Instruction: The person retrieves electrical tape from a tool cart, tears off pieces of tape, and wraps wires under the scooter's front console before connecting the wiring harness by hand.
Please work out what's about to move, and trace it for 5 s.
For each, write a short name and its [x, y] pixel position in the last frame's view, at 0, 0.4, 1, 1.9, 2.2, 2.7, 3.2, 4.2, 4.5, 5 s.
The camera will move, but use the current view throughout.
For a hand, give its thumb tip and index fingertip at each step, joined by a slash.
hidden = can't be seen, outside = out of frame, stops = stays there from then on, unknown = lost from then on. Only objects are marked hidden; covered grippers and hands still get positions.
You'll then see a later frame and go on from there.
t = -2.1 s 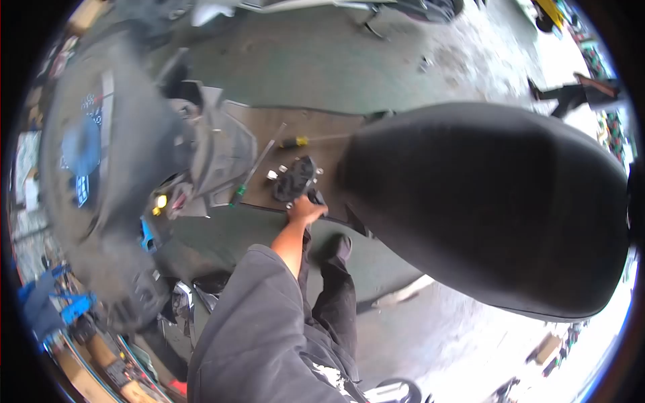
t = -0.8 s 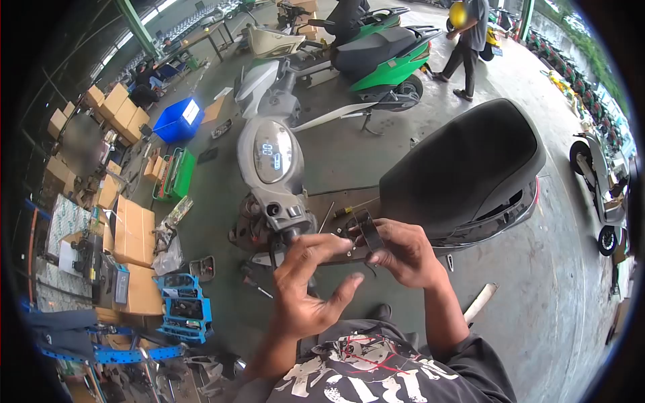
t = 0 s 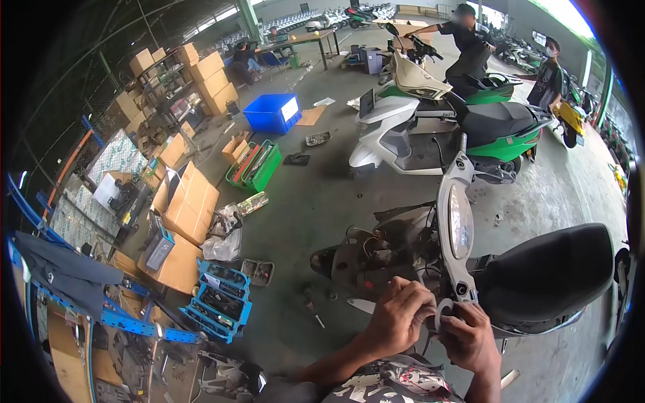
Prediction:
roll of black electrical tape: [447, 316] [410, 335] [521, 296] [412, 328] [401, 333] [279, 348] [281, 304] hidden hidden hidden
yellow-handled screwdriver and dark long tool bunch: hidden hidden hidden hidden hidden hidden hidden [217, 304] [211, 299] [201, 300]
left hand: [435, 309]/[431, 305] [389, 320]/[387, 319] [351, 359]/[345, 357] [347, 379]/[349, 378] outside [275, 356]/[282, 344] [242, 347]/[239, 344] [225, 303]/[218, 311] [214, 300]/[205, 304] [202, 297]/[198, 301]
right hand: [433, 341]/[440, 320] [410, 359]/[418, 341] [509, 309]/[526, 288] [406, 338]/[404, 323] [399, 349]/[397, 330] [282, 364]/[277, 347] [284, 319]/[283, 307] unknown

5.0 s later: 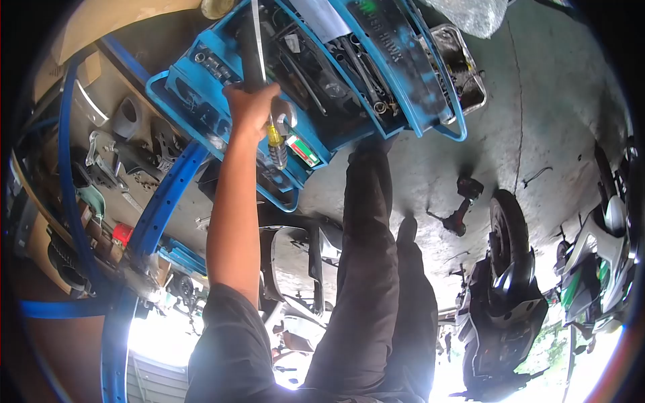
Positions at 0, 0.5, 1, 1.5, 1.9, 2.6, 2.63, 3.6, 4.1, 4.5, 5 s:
yellow-handled screwdriver and dark long tool bunch: [264, 86] [260, 92] [304, 87] [304, 87] [304, 87] hidden hidden hidden hidden hidden hidden
left hand: [277, 87]/[251, 84] [289, 86]/[264, 85] [313, 123]/[287, 115] [355, 300]/[336, 277] outside outside outside outside outside outside outside

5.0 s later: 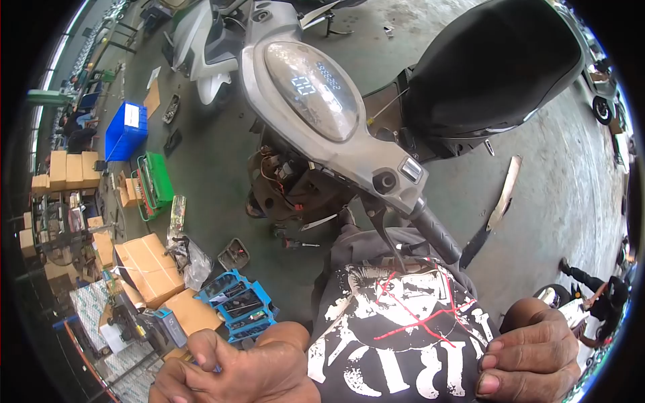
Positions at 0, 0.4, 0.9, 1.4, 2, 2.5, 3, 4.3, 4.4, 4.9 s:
roll of black electrical tape: [543, 351] [566, 340] [466, 252] [463, 261] [438, 276] [392, 273] [386, 250] [308, 206] stops
strip of black tape: hidden hidden [250, 236] [296, 283] [256, 239] [256, 214] [275, 213] [292, 197] stops
left hand: outside [209, 393]/[192, 400] [257, 249]/[250, 242] [290, 293]/[282, 281] [247, 243]/[242, 235] [250, 218]/[252, 214] [272, 219]/[273, 215] [291, 202]/[291, 190] stops
right hand: outside [526, 358]/[525, 348] [451, 267]/[465, 252] [446, 278]/[476, 236] [447, 283]/[458, 229] [397, 267]/[392, 254] [386, 252]/[378, 246] [294, 205]/[299, 200] stops

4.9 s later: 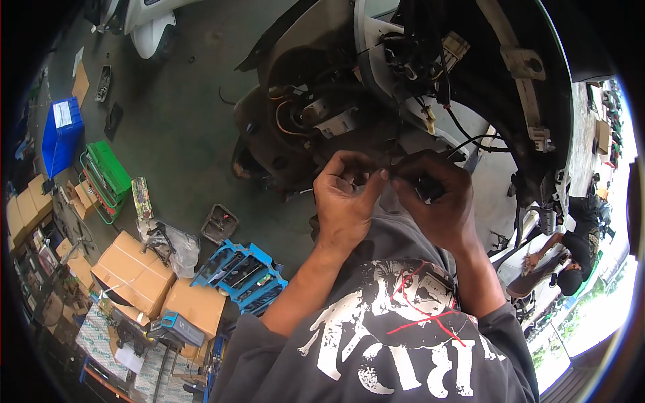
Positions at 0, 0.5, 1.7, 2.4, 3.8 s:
roll of black electrical tape: [428, 187] [431, 195] [441, 202] [432, 221] [437, 199]
thin scooter wires with black sleeve: [393, 164] [397, 166] [405, 174] [402, 172] [408, 170]
left hand: [388, 173]/[373, 162] [392, 178]/[379, 166] [394, 180]/[395, 169] [395, 181]/[395, 170] [400, 186]/[397, 169]
right hand: [401, 183]/[402, 177] [405, 191]/[402, 180] [427, 199]/[427, 178] [422, 203]/[430, 195] [418, 190]/[423, 186]

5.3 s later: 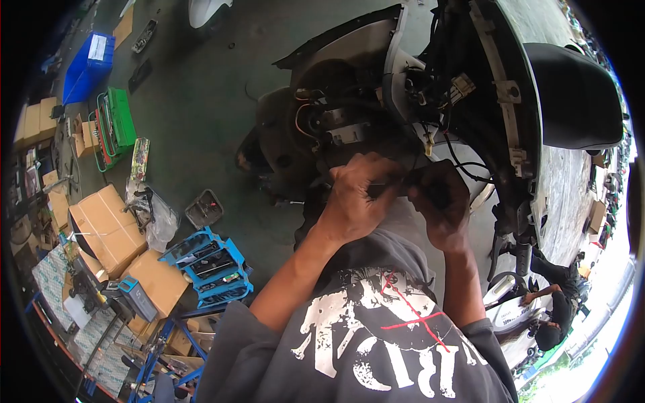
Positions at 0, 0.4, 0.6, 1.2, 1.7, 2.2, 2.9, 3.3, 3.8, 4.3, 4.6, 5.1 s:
roll of black electrical tape: [435, 191] [438, 186] [441, 181] [443, 186] [435, 195] [430, 207] [426, 211] [427, 208] [430, 206] [432, 203] [411, 208] [406, 219]
thin scooter wires with black sleeve: [405, 178] [408, 181] [415, 173] [417, 177] [411, 178] [402, 182] [407, 186] [400, 192] [394, 187] [402, 189] [392, 184] [393, 187]
left hand: [388, 184]/[400, 171] [393, 189]/[405, 175] [397, 192]/[407, 174] [396, 190]/[410, 173] [386, 188]/[412, 181] [388, 182]/[393, 168] [398, 183]/[395, 177] [387, 192]/[391, 183] [386, 194]/[401, 178] [385, 186]/[392, 179] [379, 189]/[386, 180] [395, 212]/[382, 187]
right hand: [414, 190]/[422, 182] [417, 191]/[427, 163] [418, 187]/[427, 158] [426, 186]/[433, 163] [423, 191]/[425, 170] [416, 197]/[415, 185] [420, 195]/[417, 191] [412, 196]/[406, 198] [400, 199]/[396, 206] [415, 201]/[423, 196] [397, 202]/[407, 193] [393, 213]/[406, 193]

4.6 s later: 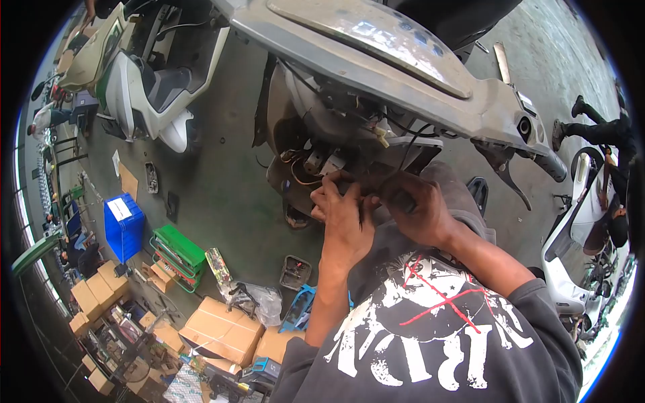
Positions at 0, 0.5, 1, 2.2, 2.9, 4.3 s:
roll of black electrical tape: [402, 200] [401, 214] [402, 209] [405, 209] [413, 195] hidden
left hand: [370, 201]/[372, 190] [389, 214]/[369, 200] [386, 210]/[367, 195] [381, 205]/[376, 198] [387, 201]/[379, 191] [371, 199]/[366, 190]

